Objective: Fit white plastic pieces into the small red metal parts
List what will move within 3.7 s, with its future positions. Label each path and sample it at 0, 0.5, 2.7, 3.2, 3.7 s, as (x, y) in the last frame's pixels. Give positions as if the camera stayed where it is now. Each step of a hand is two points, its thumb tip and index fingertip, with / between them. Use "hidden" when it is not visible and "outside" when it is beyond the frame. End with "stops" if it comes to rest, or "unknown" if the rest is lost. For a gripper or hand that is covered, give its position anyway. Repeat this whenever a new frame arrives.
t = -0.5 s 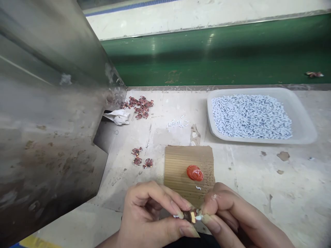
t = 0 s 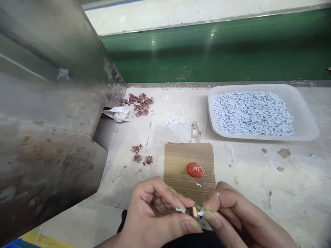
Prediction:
small red metal part: (191, 212) (201, 223) (185, 51) stops
small red metal part: (138, 158) (138, 158) hidden (125, 168) (129, 174)
left hand: (194, 228)/(179, 210) (205, 240)/(193, 235) (147, 128)/(147, 126) (132, 163)/(135, 163) (129, 175)/(136, 171)

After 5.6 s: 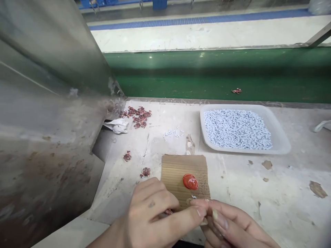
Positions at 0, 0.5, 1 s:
small red metal part: (169, 211) (169, 205) (169, 199)
left hand: (191, 209)/(205, 213) (200, 226)/(208, 224) (178, 207)/(185, 195)

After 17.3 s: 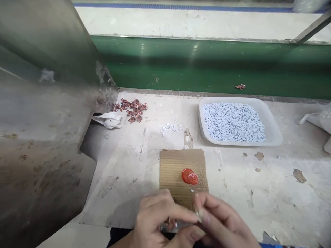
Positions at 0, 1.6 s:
small red metal part: (170, 224) (201, 225)
left hand: (194, 226)/(198, 218) outside/(209, 238)

